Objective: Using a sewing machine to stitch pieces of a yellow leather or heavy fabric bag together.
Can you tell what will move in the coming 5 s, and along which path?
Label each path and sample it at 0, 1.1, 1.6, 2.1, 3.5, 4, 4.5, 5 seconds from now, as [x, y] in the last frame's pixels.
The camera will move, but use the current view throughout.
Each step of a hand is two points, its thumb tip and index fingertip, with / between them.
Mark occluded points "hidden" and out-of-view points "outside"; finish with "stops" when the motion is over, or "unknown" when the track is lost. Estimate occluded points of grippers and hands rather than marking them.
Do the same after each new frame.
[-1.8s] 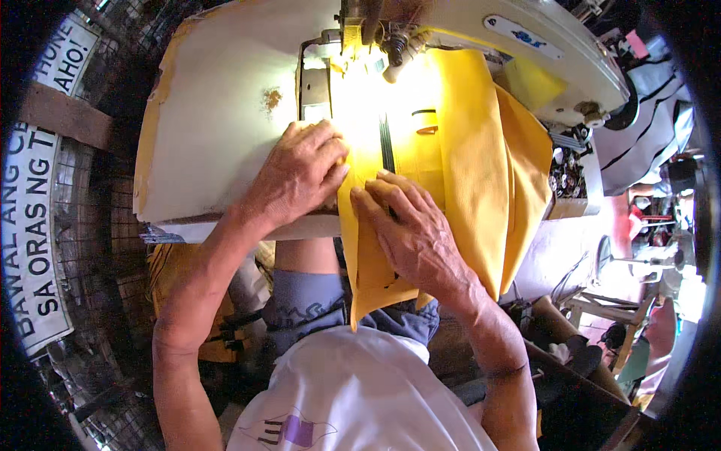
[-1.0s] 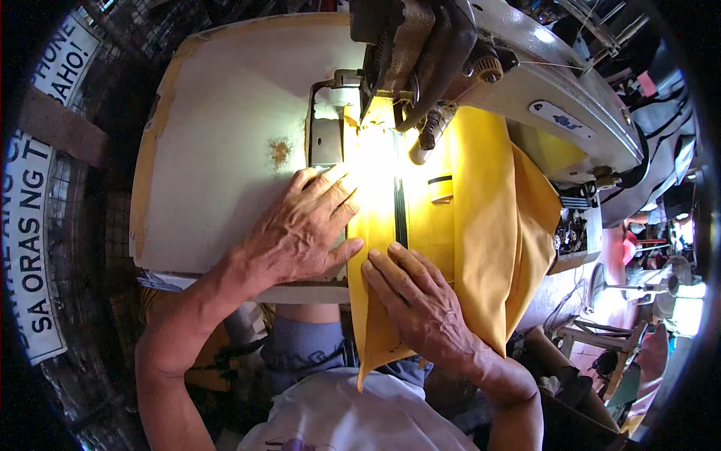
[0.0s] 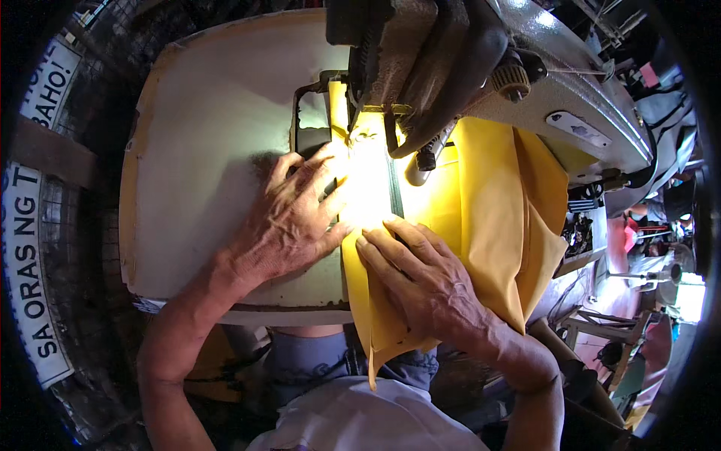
yellow zippered bag panel: [453, 203] [452, 182] [453, 172] [459, 166] [473, 200] [470, 197] stops
left hand: [349, 220]/[349, 189] [342, 212]/[348, 187] [336, 205]/[345, 178] [336, 200]/[347, 170] [366, 296]/[356, 268] [352, 293]/[353, 287] [348, 295]/[356, 286] [343, 301]/[358, 287]
right hand: [391, 286]/[368, 245] [379, 245]/[365, 203] [385, 225]/[366, 187] [390, 218]/[373, 184] [388, 302]/[379, 266] [385, 302]/[385, 268] [382, 313]/[382, 267] [392, 320]/[384, 289]

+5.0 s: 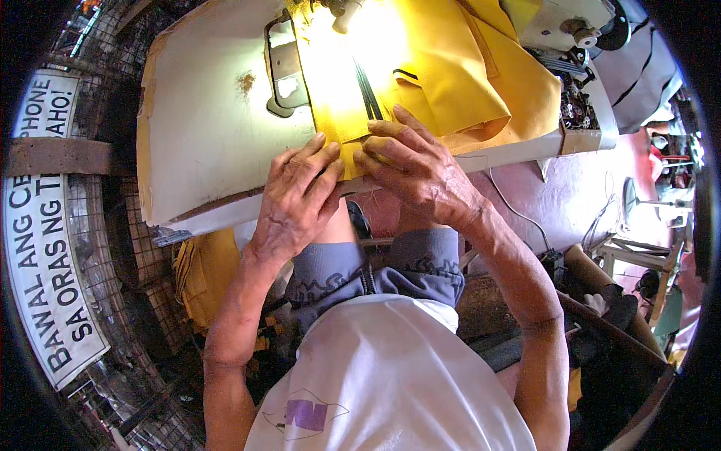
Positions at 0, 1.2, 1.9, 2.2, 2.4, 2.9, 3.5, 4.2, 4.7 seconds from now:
yellow zippered bag panel: [421, 61] [427, 43] [414, 59] [414, 61] [412, 55] [410, 46] stops
left hand: [332, 186]/[339, 161] [345, 65]/[344, 66] [334, 168]/[342, 154] [336, 175]/[345, 152] [332, 186]/[344, 150] [336, 161]/[341, 137] [336, 151]/[324, 117] [329, 111]/[323, 81] [328, 106]/[320, 82]
right hand: [384, 197]/[363, 158] [346, 129]/[365, 97] [490, 109]/[489, 85] [413, 226]/[405, 197] [367, 197]/[349, 163] [369, 198]/[352, 172] [369, 202]/[346, 174] [363, 202]/[354, 180] [364, 186]/[354, 172]

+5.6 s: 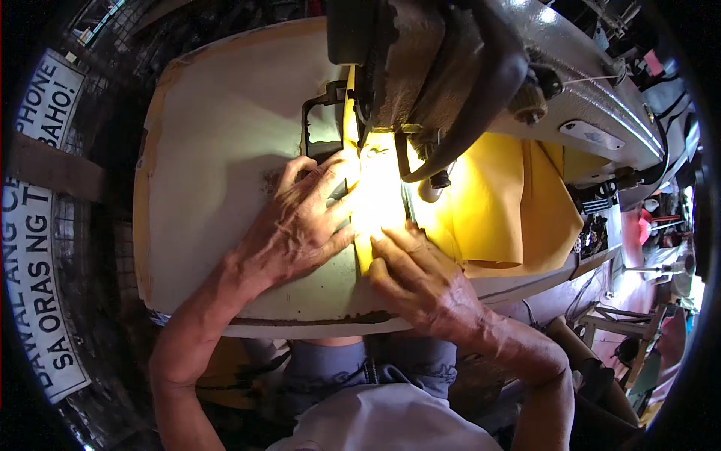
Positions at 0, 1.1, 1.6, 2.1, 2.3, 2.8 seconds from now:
yellow zippered bag panel: [456, 175] [481, 178] [476, 170] [482, 172] stops
left hand: [356, 226]/[360, 197] [353, 223]/[357, 204] [349, 209]/[358, 190] [348, 180]/[349, 165] [348, 179]/[350, 166] [373, 64]/[373, 53]
right hand: [390, 294]/[377, 263] [386, 257]/[373, 230] [383, 245]/[372, 205] [387, 235]/[384, 191] [390, 253]/[380, 210] [640, 240]/[652, 222]

